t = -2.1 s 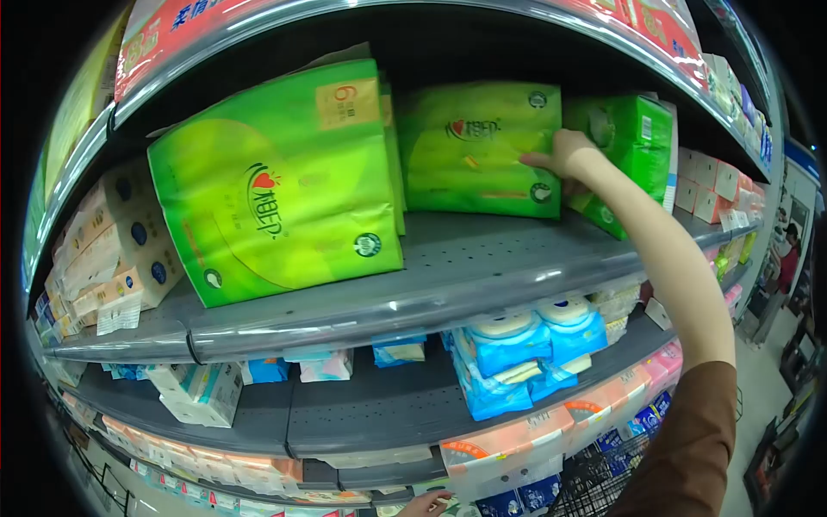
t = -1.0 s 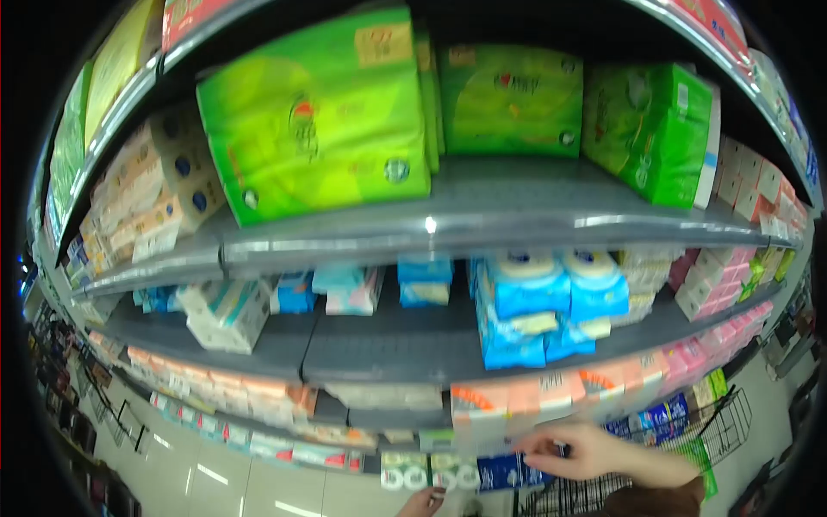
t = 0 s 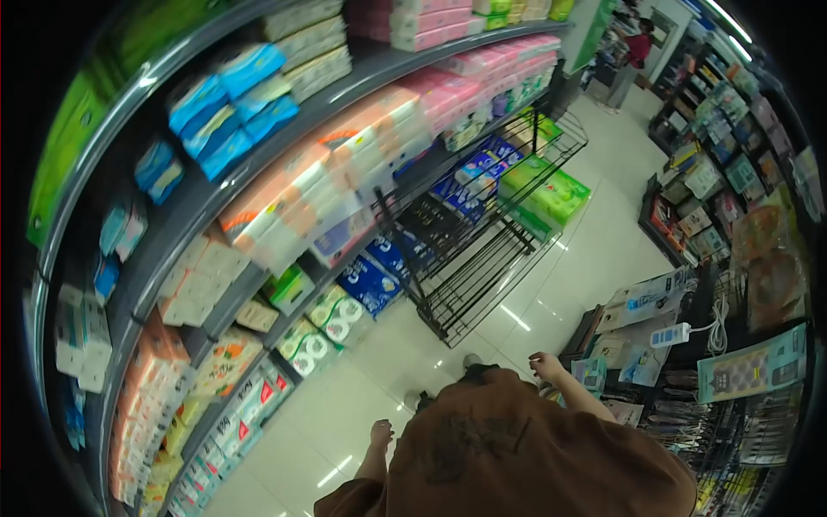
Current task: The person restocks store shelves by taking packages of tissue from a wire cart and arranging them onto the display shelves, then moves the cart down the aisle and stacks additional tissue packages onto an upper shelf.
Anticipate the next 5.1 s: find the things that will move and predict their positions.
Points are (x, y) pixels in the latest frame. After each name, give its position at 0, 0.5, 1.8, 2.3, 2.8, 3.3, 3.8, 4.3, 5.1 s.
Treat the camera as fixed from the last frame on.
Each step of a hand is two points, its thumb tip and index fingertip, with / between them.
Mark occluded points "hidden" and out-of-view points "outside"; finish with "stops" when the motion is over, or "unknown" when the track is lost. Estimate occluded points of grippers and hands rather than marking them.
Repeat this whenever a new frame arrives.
green six-pack of tissues with orange label: (531, 222) (531, 222) (531, 222) (531, 222) (534, 210) (542, 261) (431, 356) outside (150, 10)
bright green tissue multipack: (547, 191) (547, 191) (509, 271) (495, 278) (493, 290) (475, 337) (395, 439) hidden hidden
left hand: (388, 421)/(389, 419) (419, 353)/(417, 352) (488, 274)/(488, 285) (492, 295)/(501, 298) (491, 305)/(500, 307) (482, 377)/(472, 378) (430, 470)/(429, 459) unknown
right hand: (531, 364)/(530, 359) (570, 267)/(564, 275) (560, 233)/(549, 239) (555, 215)/(559, 230) (547, 214)/(542, 221) (571, 266)/(558, 272) (481, 344)/(470, 314) outside unknown

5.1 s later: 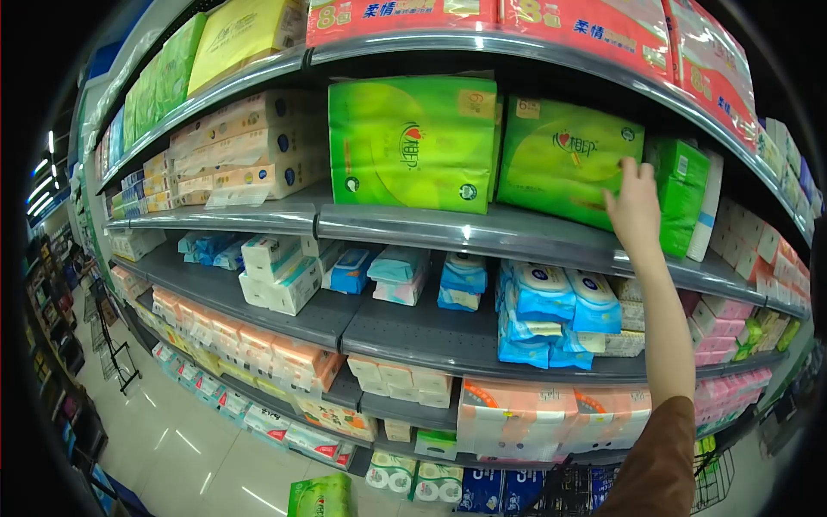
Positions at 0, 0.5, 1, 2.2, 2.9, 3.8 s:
bright green tissue multipack: hidden hidden (383, 402) (607, 168) (475, 462) (428, 473)
right hand: (603, 190)/(618, 159) (521, 269)/(515, 244) (443, 435)/(467, 330) (680, 173)/(679, 159) (569, 486)/(571, 463) outside/(498, 482)

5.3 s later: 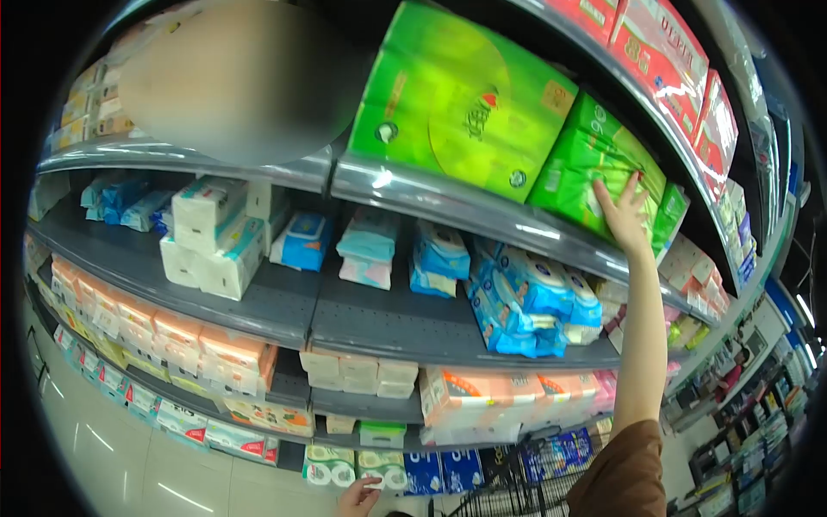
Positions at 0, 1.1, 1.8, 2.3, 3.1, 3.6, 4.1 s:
bright green tissue multipack: (598, 174) (573, 176) stops
left hand: (375, 495)/(377, 484) outside outside outside (658, 491)/(655, 490) (662, 438)/(658, 431) (657, 423)/(649, 430)
right hand: (593, 187)/(636, 176) outside outside outside outside outside (671, 494)/(667, 497)

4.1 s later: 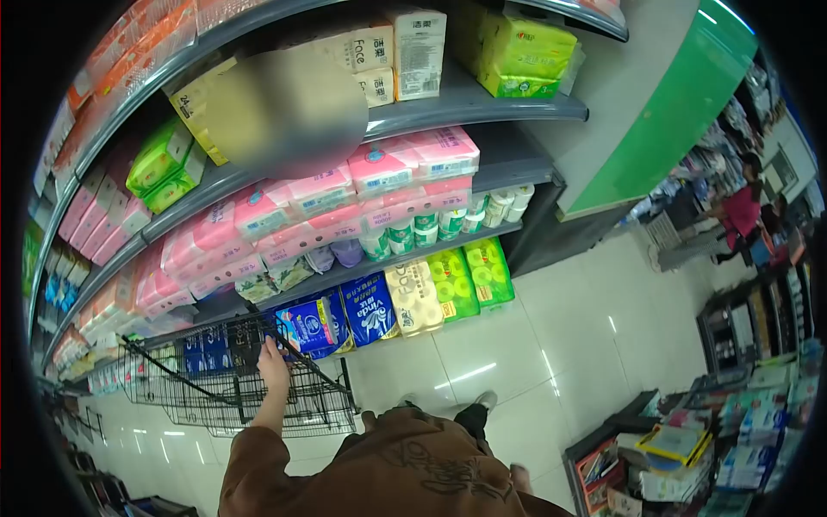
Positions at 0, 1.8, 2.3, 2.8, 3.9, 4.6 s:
black wire cart: (239, 381) (275, 395) (337, 383) (351, 390) (347, 372) (362, 356)
left hand: (269, 338)/(277, 344) (395, 340)/(398, 373) (509, 309)/(509, 335) (454, 372)/(435, 388) (459, 319)/(430, 318) (464, 320)/(435, 314)
right hand: (512, 463)/(509, 461) (564, 294)/(563, 298) (522, 263)/(517, 265) (490, 293)/(478, 272) (455, 270)/(446, 255) (451, 268)/(444, 256)

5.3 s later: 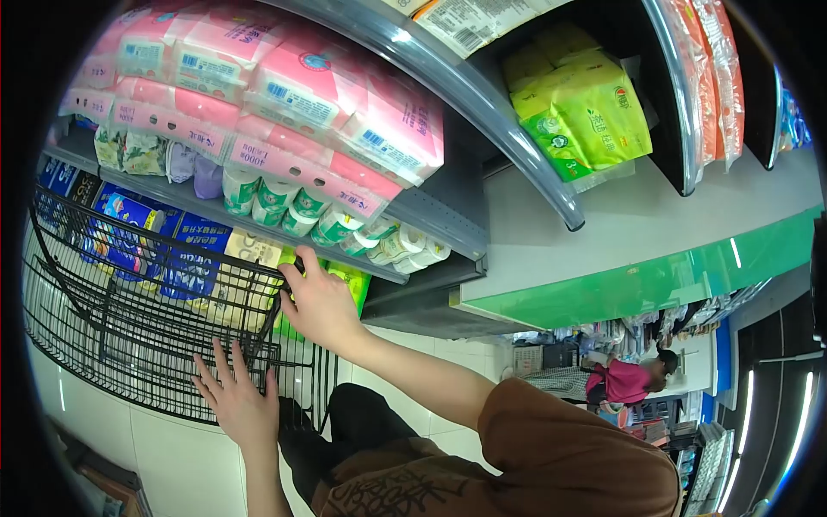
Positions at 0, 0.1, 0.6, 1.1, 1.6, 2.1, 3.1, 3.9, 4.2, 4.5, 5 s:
black wire cart: (168, 323) (167, 320) (158, 313) (143, 308) (134, 307) (133, 317) (130, 312) (140, 326) (155, 335) stops
left hand: (264, 373)/(230, 343) (264, 373)/(230, 343) (266, 371)/(232, 343) (267, 374)/(233, 344) (272, 373)/(236, 346) (273, 376)/(237, 352) (276, 378)/(241, 355) (268, 372)/(242, 350) (351, 308)/(344, 286) (534, 184)/(546, 143) (604, 150)/(646, 116)
right hand: (289, 297)/(290, 271) (289, 296)/(290, 271) (291, 293)/(292, 269) (294, 295)/(293, 271) (297, 296)/(296, 273) (296, 305)/(298, 281) (299, 301)/(299, 280) (319, 287)/(313, 264) (366, 324)/(358, 322) (427, 394)/(425, 396) (415, 376)/(411, 379)

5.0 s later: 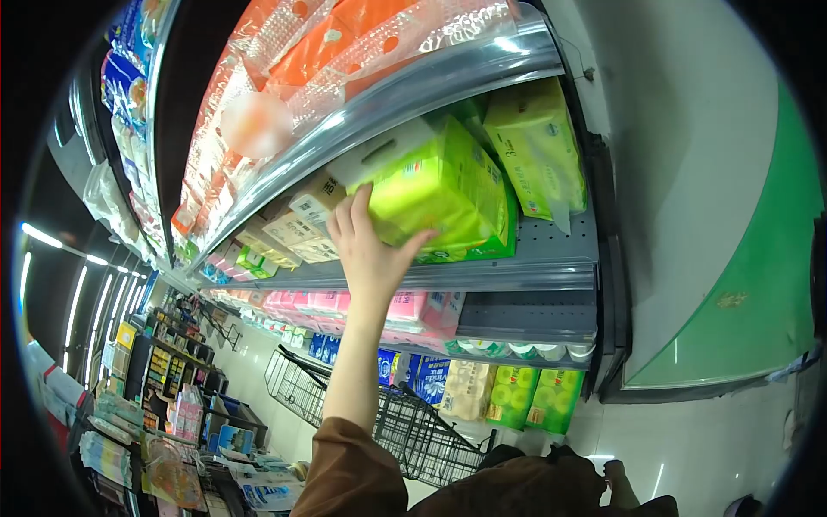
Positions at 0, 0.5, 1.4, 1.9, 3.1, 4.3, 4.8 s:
black wire cart: (385, 420) (385, 420) (385, 420) (385, 420) (365, 410) (322, 421) (322, 421)
lime green three-pack of tissues: (437, 191) (412, 276) (352, 425) (326, 401) stops
lime green three-pack of tissues: (536, 149) (536, 149) (536, 149) (536, 149) (537, 175) (409, 442) (341, 435)
left hand: (428, 232)/(368, 183) (394, 311)/(360, 282) (343, 449)/(360, 438) (347, 416)/(358, 423) (413, 404)/(410, 406) (395, 472)/(415, 452) (350, 472)/(358, 452)
right hand: (605, 465)/(602, 468) (606, 447)/(605, 449) (580, 432)/(580, 431) (616, 458)/(616, 459) (556, 234)/(543, 226) (423, 497)/(416, 495) (382, 475)/(376, 472)

